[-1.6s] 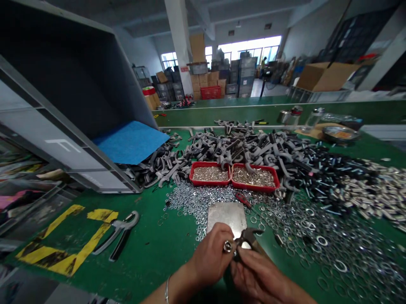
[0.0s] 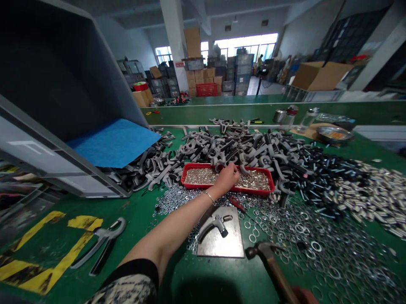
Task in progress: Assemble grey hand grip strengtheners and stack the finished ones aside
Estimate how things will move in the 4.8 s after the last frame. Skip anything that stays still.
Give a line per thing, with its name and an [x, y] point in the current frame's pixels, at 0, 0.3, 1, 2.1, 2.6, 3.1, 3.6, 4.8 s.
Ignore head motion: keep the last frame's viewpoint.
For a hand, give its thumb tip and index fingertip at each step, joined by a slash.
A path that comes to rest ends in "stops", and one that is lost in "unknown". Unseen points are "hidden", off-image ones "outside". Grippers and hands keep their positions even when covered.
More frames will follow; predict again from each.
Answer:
wooden-handled claw hammer: hidden hidden [262, 241] [240, 232] stops
grey grip handle with spring mount: [214, 225] [214, 225] [221, 227] [228, 249] [227, 249] [241, 244] [250, 262] [237, 284]
grey and black hooked grip handle: hidden hidden hidden hidden hidden [198, 230] [201, 262] [220, 287]
left hand: [236, 173]/[238, 173] [223, 204]/[224, 205] [225, 220]/[220, 218] [238, 271]/[223, 230] [170, 169]/[167, 168] [183, 242]/[181, 229] [203, 259]/[209, 255] outside/[225, 285]

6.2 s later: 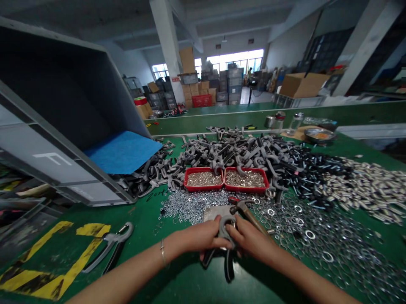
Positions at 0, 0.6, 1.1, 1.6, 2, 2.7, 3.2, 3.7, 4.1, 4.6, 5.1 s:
wooden-handled claw hammer: [255, 223] [255, 223] [255, 223] [255, 223] [247, 217] [234, 209] [229, 206] [224, 226] [250, 232] [241, 226] [241, 226]
grey grip handle with spring mount: [229, 252] [225, 236] [225, 236] [225, 236] [225, 236] [225, 237] [229, 229] [225, 232] [222, 239] [224, 237] [219, 235]
grey and black hooked grip handle: [219, 236] [215, 226] [215, 226] [215, 226] [215, 226] [224, 211] [225, 213] [223, 215] [219, 217] [235, 234] [232, 238]
left hand: [231, 253]/[227, 234] [233, 177]/[233, 178] [235, 180]/[233, 181] [222, 188]/[223, 187] [197, 216]/[198, 220] [223, 219]/[221, 220] [229, 231]/[225, 222] [227, 234]/[215, 208] [223, 224]/[215, 207] [228, 243]/[219, 221] [220, 237]/[215, 226]
right hand: [228, 228]/[226, 227] [241, 176]/[241, 177] [242, 184]/[241, 187] [234, 208]/[236, 212] [230, 209]/[229, 212] [253, 219]/[255, 220] [249, 220]/[250, 224] [243, 232]/[247, 236] [263, 226]/[264, 232] [240, 200]/[241, 201] [224, 208]/[227, 209]

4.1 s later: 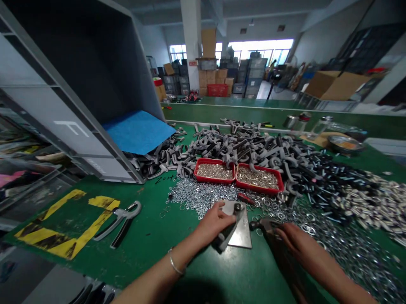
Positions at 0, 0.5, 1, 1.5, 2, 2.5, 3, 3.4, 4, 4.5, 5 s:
grey and black hooked grip handle: [227, 212] [242, 231] [239, 235] [238, 235] [239, 232] [238, 234] [239, 236] [238, 230] stops
red-handled screwdriver: [247, 200] [247, 194] [243, 203] [245, 205] [245, 198] [247, 208] [251, 197] [258, 197] hidden hidden [249, 200]
left hand: [232, 219]/[225, 201] [234, 239]/[227, 215] [227, 232]/[223, 220] [227, 231]/[223, 219] [228, 231]/[223, 220] [228, 231]/[223, 220] [229, 232]/[222, 220] [214, 176]/[215, 176] [210, 170]/[209, 171] [225, 211]/[225, 214] [230, 221]/[230, 221]
right hand: [274, 229]/[272, 235] [251, 199]/[252, 199] [236, 204]/[238, 206] [237, 208]/[238, 210] [242, 197]/[240, 200] [241, 211]/[241, 211] [245, 201]/[238, 204] [263, 192]/[261, 192] [219, 173]/[220, 169] [219, 168]/[220, 166] [245, 211]/[246, 217]

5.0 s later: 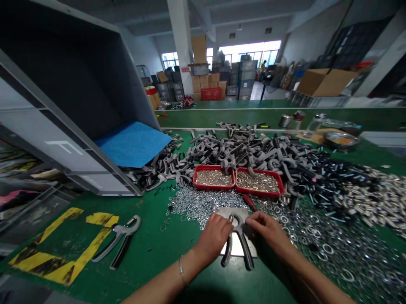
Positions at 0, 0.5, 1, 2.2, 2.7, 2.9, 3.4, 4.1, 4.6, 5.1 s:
wooden-handled claw hammer: [279, 253] [279, 253] [279, 253] [279, 253] [280, 253] [284, 257] [268, 241] [266, 235] stops
left hand: [233, 229]/[233, 229] [228, 233]/[232, 228] [226, 232]/[226, 227] [242, 267]/[249, 264] [228, 259]/[227, 260] [218, 240]/[217, 240] [206, 229]/[207, 228] [227, 211]/[228, 216] [230, 210]/[230, 214] [231, 214]/[230, 217]
right hand: [247, 218]/[249, 224] [236, 229]/[235, 231] [238, 229]/[234, 234] [255, 269]/[257, 267] [273, 275]/[275, 263] [294, 278]/[296, 276] [269, 254]/[263, 247] [266, 247]/[266, 256] [266, 246]/[261, 248] [265, 245]/[262, 254]

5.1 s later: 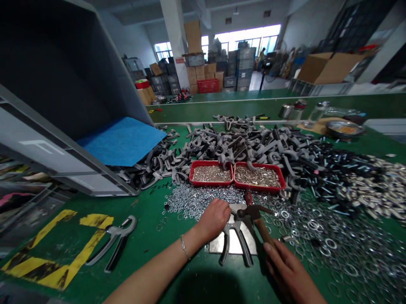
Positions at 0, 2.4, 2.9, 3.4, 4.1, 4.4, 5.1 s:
wooden-handled claw hammer: [265, 234] [275, 268] stops
grey grip handle with spring mount: hidden hidden [150, 164] [181, 226] [195, 222] [200, 239] [215, 272]
small silver spring: hidden hidden hidden [303, 218] [238, 239] [239, 243] [231, 265]
left hand: [230, 212]/[229, 215] [180, 180]/[180, 174] [144, 162]/[147, 164] [186, 220]/[186, 208] [185, 221]/[192, 218] [206, 235]/[208, 233] [229, 270]/[231, 269]
right hand: [265, 244]/[262, 253] [325, 271]/[320, 274] unknown

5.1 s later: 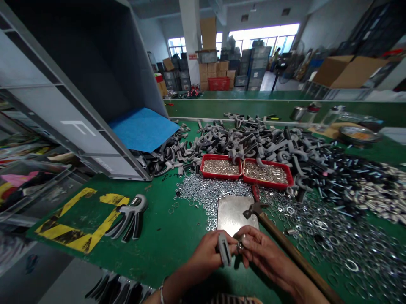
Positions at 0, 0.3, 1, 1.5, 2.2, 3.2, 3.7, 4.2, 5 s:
grey grip handle with spring mount: [224, 250] [227, 246] [227, 235] [245, 254] [231, 226] [237, 233] [228, 221] [240, 231] [228, 228]
small silver spring: [240, 244] [246, 234] [242, 231] [249, 235] [231, 212] [232, 221] [223, 210] [234, 215] [219, 214]
black adjustment screw: hidden hidden hidden hidden hidden hidden hidden [318, 194] [242, 235]
left hand: [238, 248]/[238, 249] [229, 251]/[235, 233] [233, 239]/[231, 224] [255, 271]/[254, 250] [237, 218]/[235, 223] [240, 224]/[245, 222] [233, 213]/[236, 219] [244, 217]/[245, 226] [227, 215]/[232, 221]
right hand: [245, 240]/[239, 238] [247, 237]/[244, 226] [246, 229]/[243, 227] [250, 234]/[248, 235] [294, 209]/[296, 215] [250, 243]/[246, 234] [317, 211]/[306, 205] [325, 198]/[322, 201] [246, 246]/[242, 236]

